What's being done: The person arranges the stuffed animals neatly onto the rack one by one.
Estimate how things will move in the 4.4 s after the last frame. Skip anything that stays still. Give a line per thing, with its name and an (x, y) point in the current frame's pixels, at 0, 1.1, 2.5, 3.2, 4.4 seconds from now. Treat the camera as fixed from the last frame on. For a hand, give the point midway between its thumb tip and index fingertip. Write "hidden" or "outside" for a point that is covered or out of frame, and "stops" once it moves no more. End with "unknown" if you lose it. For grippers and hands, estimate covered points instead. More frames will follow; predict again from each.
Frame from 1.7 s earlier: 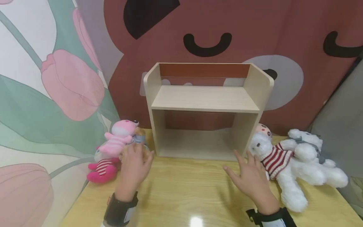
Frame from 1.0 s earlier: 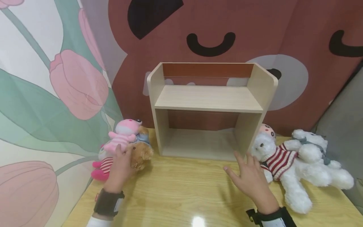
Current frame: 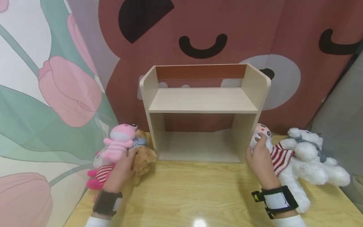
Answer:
light pink striped plush toy: (119, 142) (117, 142) (105, 151) (106, 149) (109, 162)
left hand: (139, 159) (133, 152) (139, 152) (140, 154) (143, 153)
right hand: (256, 140) (258, 122) (247, 116) stops

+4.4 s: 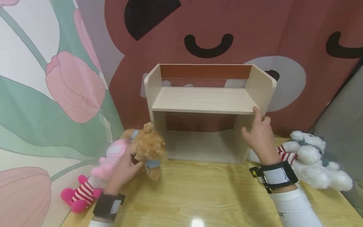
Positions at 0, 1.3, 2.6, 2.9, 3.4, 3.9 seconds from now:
brown teddy bear in blue shirt: (146, 149) (139, 150) (171, 162) (173, 160) (165, 157) (166, 155)
light pink striped plush toy: (112, 160) (108, 162) (124, 170) (129, 178) (129, 174) (129, 174)
left hand: (145, 151) (142, 146) (167, 159) (169, 155) (161, 152) (160, 151)

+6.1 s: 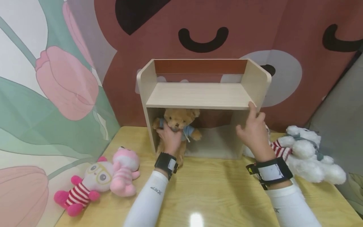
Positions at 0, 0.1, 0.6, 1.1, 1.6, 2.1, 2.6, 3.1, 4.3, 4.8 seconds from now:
brown teddy bear in blue shirt: (178, 131) (178, 131) (180, 126) (181, 123) (179, 126) (179, 125) (180, 126) (180, 126) (181, 127) (182, 128)
left hand: (175, 123) (175, 121) (172, 114) (173, 112) (170, 116) (170, 117) (171, 118) (171, 117) (176, 118) (173, 125)

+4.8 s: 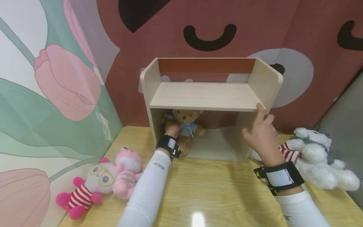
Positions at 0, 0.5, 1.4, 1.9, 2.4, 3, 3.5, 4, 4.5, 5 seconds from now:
left hand: (176, 125) (176, 122) (187, 118) unknown
right hand: (255, 116) (255, 117) (255, 117) (254, 117) (255, 117) (255, 117) (255, 117) (255, 118) (216, 134) (208, 136)

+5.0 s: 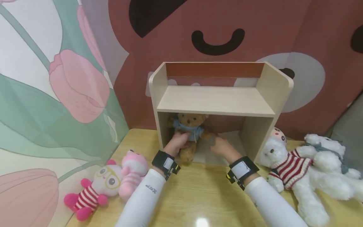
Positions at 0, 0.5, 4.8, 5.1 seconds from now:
white teddy bear in grey-green shirt: (336, 161) (336, 161) (345, 157) outside
left hand: (193, 135) (187, 159) (169, 115) (169, 115)
right hand: (215, 140) (252, 156) (344, 167) (361, 147)

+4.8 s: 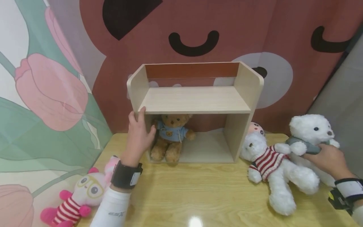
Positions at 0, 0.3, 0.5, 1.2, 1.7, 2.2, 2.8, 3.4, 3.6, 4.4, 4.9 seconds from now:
white teddy bear in grey-green shirt: (311, 145) (324, 135) (323, 130) (232, 146) (209, 140) (209, 132) (202, 129) (197, 129) (195, 129) (196, 128) (198, 128)
left hand: (150, 117) (150, 117) (150, 117) (152, 116) (151, 119) (164, 138) (162, 151) (168, 158) (169, 158) (170, 155) (175, 151)
right hand: (312, 154) (324, 135) (323, 127) (238, 150) (209, 139) (208, 132) (199, 129) (193, 129) (190, 130) (200, 122) (202, 121)

